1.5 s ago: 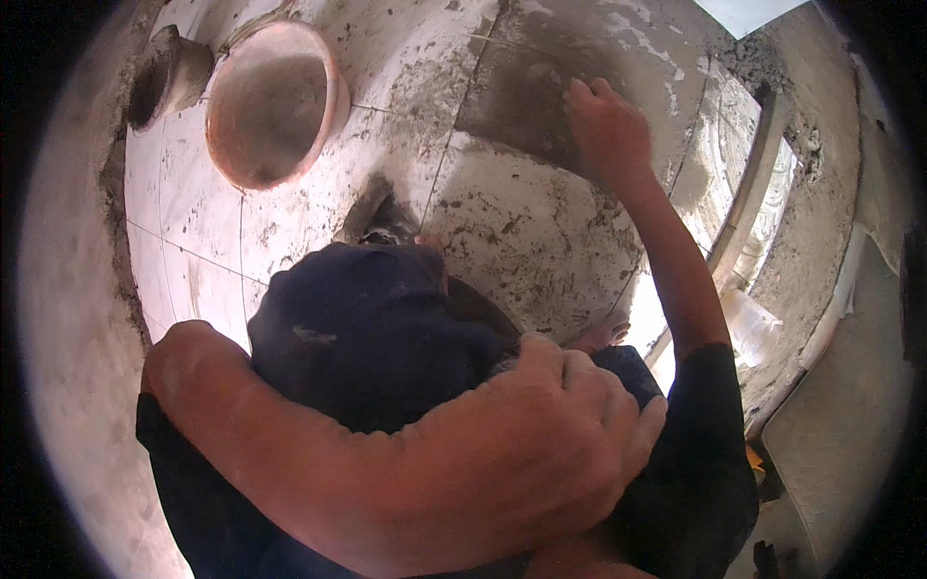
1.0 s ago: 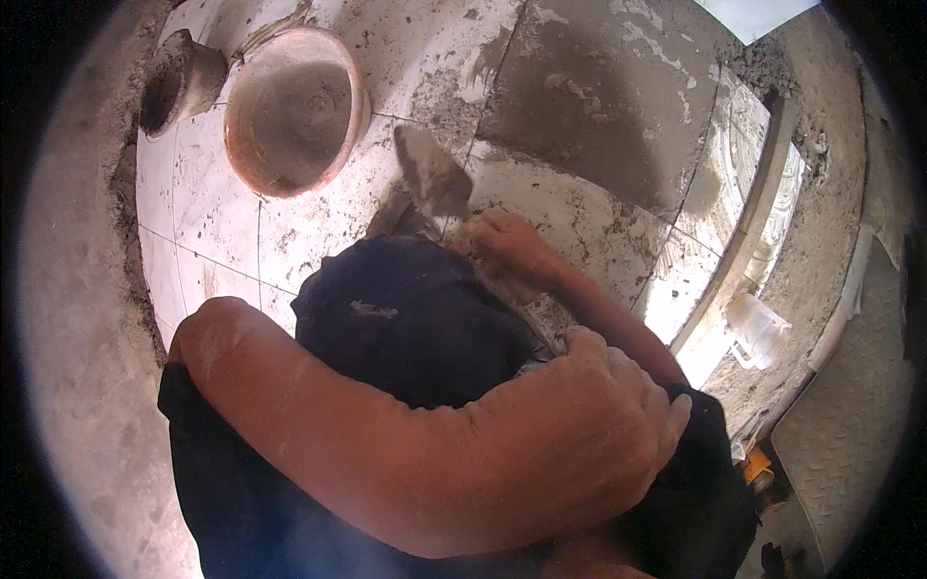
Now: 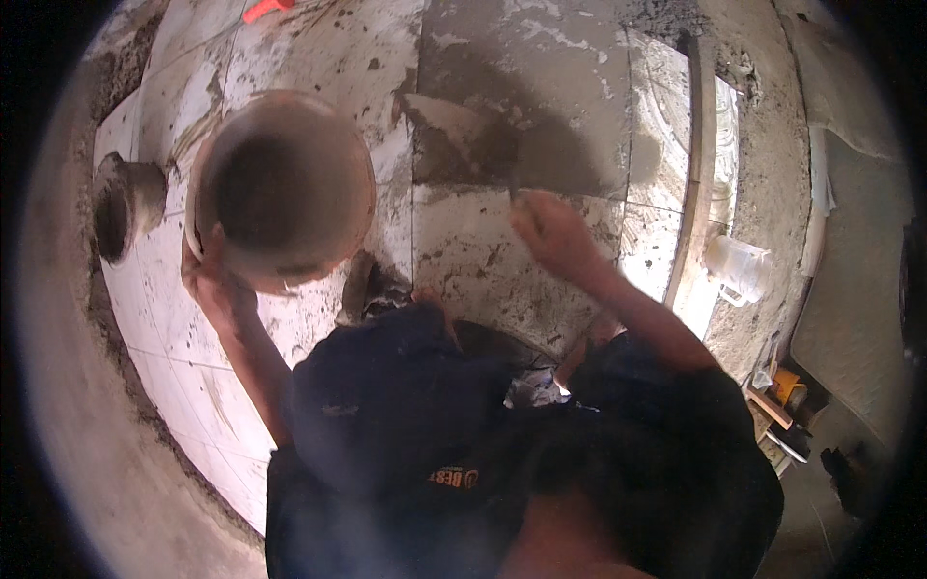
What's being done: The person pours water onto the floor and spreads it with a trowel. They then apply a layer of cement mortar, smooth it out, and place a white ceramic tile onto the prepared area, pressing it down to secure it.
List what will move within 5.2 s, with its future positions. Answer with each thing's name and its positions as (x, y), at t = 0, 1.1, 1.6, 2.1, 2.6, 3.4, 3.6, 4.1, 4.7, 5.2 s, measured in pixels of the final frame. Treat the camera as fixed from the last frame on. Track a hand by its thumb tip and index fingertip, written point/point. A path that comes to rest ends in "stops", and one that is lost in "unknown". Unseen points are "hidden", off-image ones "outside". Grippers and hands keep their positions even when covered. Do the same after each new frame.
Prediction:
steel trowel with wooden handle: (492, 156) (398, 218) (413, 210) (594, 160) (591, 159) (529, 139) (512, 144) (415, 210) (436, 202) (436, 219)
round pink plastic basin: (282, 191) (369, 182) (369, 169) (293, 158) (284, 176) (279, 182) (281, 177) (319, 186) (394, 195) (404, 169)
left hand: (217, 228)/(212, 202) (328, 198)/(298, 158) (301, 186)/(288, 153) (220, 200)/(211, 180) (233, 217)/(205, 167) (238, 220)/(205, 171) (231, 217)/(209, 189) (251, 221)/(243, 197) (350, 203)/(319, 164) (328, 189)/(319, 146)
right hand: (516, 217)/(522, 199) (450, 258)/(450, 249) (458, 235)/(456, 238) (634, 196)/(625, 210) (630, 188)/(624, 203) (570, 172)/(579, 184) (547, 184)/(554, 173) (491, 260)/(485, 230) (486, 236)/(484, 220) (493, 244)/(490, 249)

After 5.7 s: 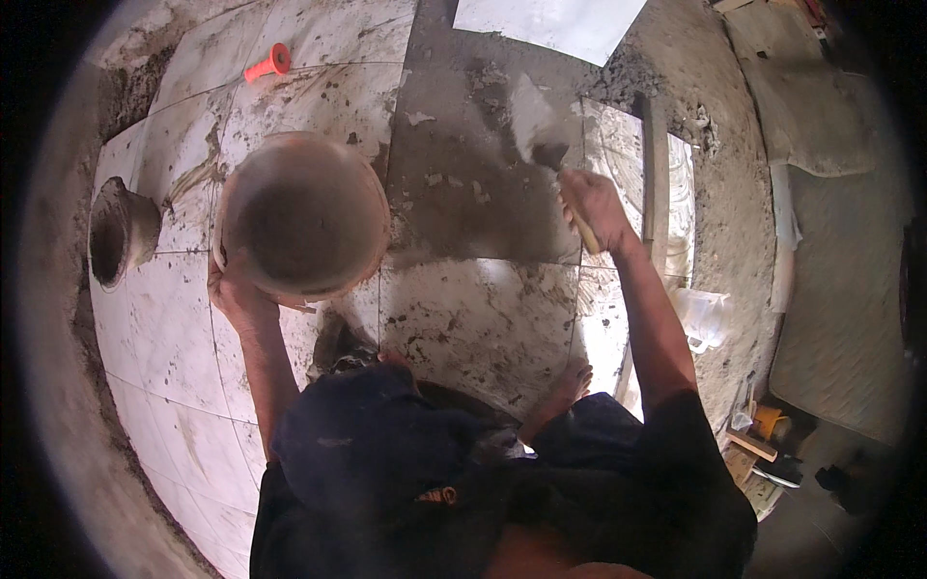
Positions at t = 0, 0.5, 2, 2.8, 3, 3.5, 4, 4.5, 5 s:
steel trowel with wooden handle: (549, 152) (602, 149) (610, 257) (594, 236) (607, 210) (389, 270) (374, 282) (454, 187) (495, 113)
round pink plastic basin: (303, 219) (298, 225) (301, 223) (305, 228) (318, 228) (364, 231) (357, 236) (298, 229) (291, 235)
left hand: (241, 252)/(233, 228) (242, 254)/(232, 232) (243, 248)/(232, 228) (246, 248)/(237, 228) (258, 247)/(251, 227) (320, 252)/(300, 214) (309, 254)/(289, 216) (242, 263)/(229, 237) (236, 269)/(225, 247)
right hand: (566, 174)/(560, 189) (617, 166)/(610, 178) (635, 282)/(628, 285) (618, 266)/(618, 267) (623, 257)/(623, 247) (448, 296)/(444, 279) (418, 318)/(422, 310) (483, 224)/(482, 237) (517, 137)/(513, 155)

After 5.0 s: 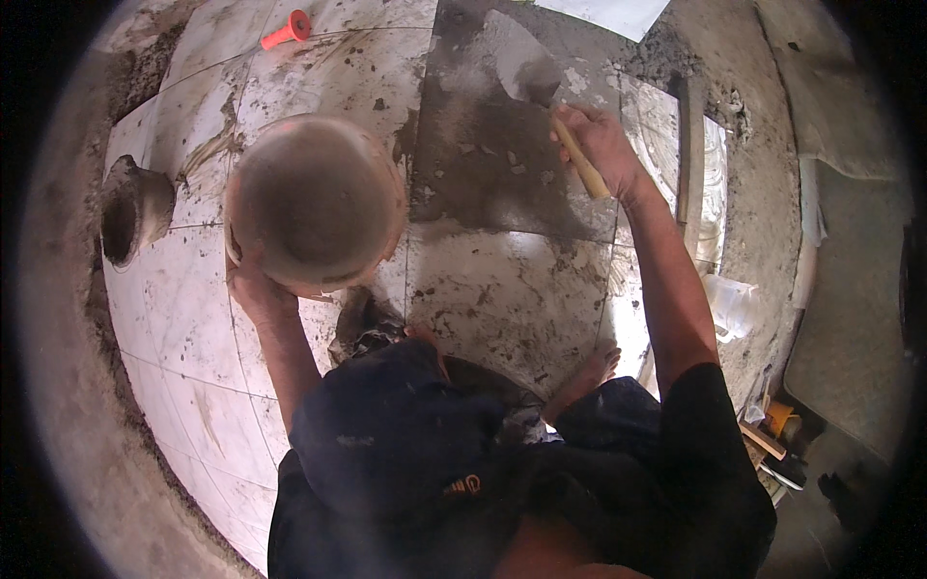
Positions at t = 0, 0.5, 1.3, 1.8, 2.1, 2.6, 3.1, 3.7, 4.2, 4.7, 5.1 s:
steel trowel with wooden handle: (537, 83) (625, 119) (521, 56) (501, 33) (550, 54) (645, 82) (654, 124) (619, 96) (427, 231) (416, 228) (576, 176)
round pink plastic basin: (316, 204) (313, 204) (316, 207) (316, 206) (316, 208) (320, 204) (334, 198) (343, 205) (392, 205) (326, 201) (285, 204)
left hand: (256, 241)/(244, 218) (257, 240)/(246, 214) (262, 245)/(249, 218) (263, 243)/(246, 218) (263, 246)/(247, 220) (262, 242)/(251, 213) (272, 237)/(260, 208) (290, 230)/(271, 201) (352, 214)/(331, 171) (260, 238)/(248, 205) (227, 246)/(222, 220)
right hand: (561, 109)/(554, 127) (646, 145)/(637, 160) (540, 66)/(540, 85) (509, 43)/(515, 61) (561, 65)/(563, 80) (655, 100)/(650, 110) (652, 156)/(657, 156) (621, 154)/(623, 152) (470, 257)/(473, 250) (465, 272)/(462, 278) (596, 213)/(588, 219)

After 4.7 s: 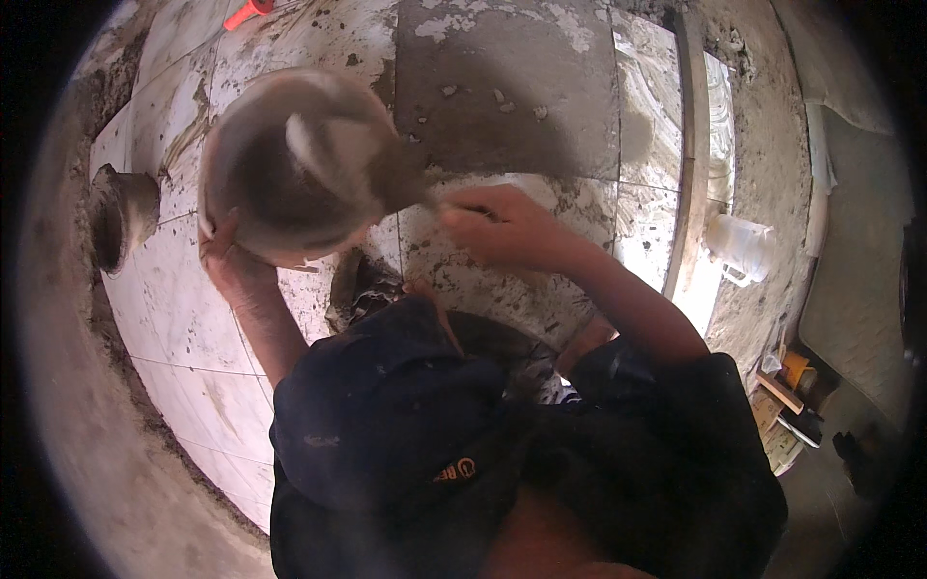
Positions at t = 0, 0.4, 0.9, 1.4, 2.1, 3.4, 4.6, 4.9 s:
steel trowel with wooden handle: (394, 177) (568, 107) (592, 95) (499, 130) (460, 167) (370, 219) (651, 183) (621, 161)
round pink plastic basin: (300, 165) (261, 177) (259, 180) (261, 181) (253, 188) (346, 176) (270, 202) (274, 199)
left hand: (235, 214)/(221, 184) (207, 230)/(200, 206) (209, 226)/(198, 205) (210, 227)/(198, 199) (208, 244)/(193, 226) (282, 211)/(264, 172) (232, 252)/(234, 239) (243, 258)/(233, 240)
right hand: (451, 217)/(451, 225) (594, 144)/(586, 152) (619, 122)/(608, 130) (536, 157)/(540, 162) (503, 210)/(505, 196) (417, 244)/(423, 240) (682, 213)/(680, 226) (649, 205)/(649, 205)

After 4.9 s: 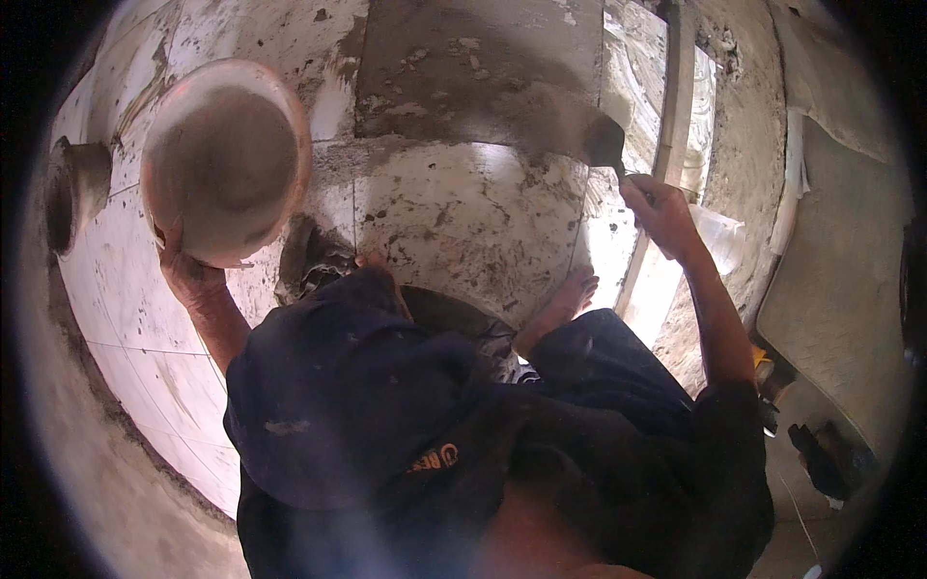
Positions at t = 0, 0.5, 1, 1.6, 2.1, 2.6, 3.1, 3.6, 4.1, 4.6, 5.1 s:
steel trowel with wooden handle: (600, 142) (387, 98) (307, 175) (562, 54) (470, 15) (444, 88) (433, 119) (498, 120) (704, 99) outside hidden
round pink plastic basin: (226, 162) (297, 128) (286, 133) (240, 157) (237, 162) (239, 154) (215, 174) (169, 198) (175, 191) stops
left hand: (191, 228)/(182, 207) (242, 174)/(221, 143) (218, 183)/(205, 153) (179, 215)/(175, 183) (183, 218)/(176, 190) (185, 216)/(175, 189) (168, 242)/(161, 221) (152, 286)/(150, 270) (678, 151)/(599, 134) outside unknown
right hand: (626, 189)/(624, 189) (444, 174)/(437, 147) (360, 211)/(364, 199) (588, 83)/(580, 103) (506, 34)/(510, 51) (492, 106)/(503, 114) (474, 158)/(482, 161) (522, 172)/(528, 173) (707, 135)/(672, 100) (748, 262)/(759, 272) (711, 252)/(699, 247)

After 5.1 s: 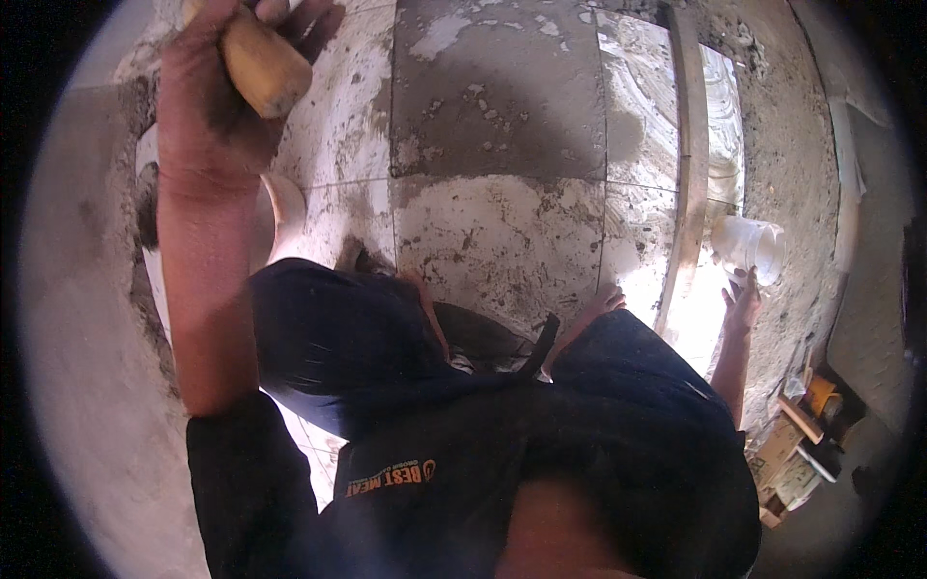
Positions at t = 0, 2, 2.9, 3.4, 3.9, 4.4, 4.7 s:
steel trowel with wooden handle: (217, 22) hidden outside (280, 53) (340, 31) (526, 38) (597, 41)
clear plastic measuring jug: (747, 248) (388, 169) (694, 78) (781, 159) (769, 179) stops
right hand: (755, 271)/(746, 268) (476, 140)/(501, 147) (739, 106)/(726, 106) (772, 176)/(763, 178) (771, 233)/(770, 238) (528, 103)/(495, 103) (589, 67)/(573, 80)

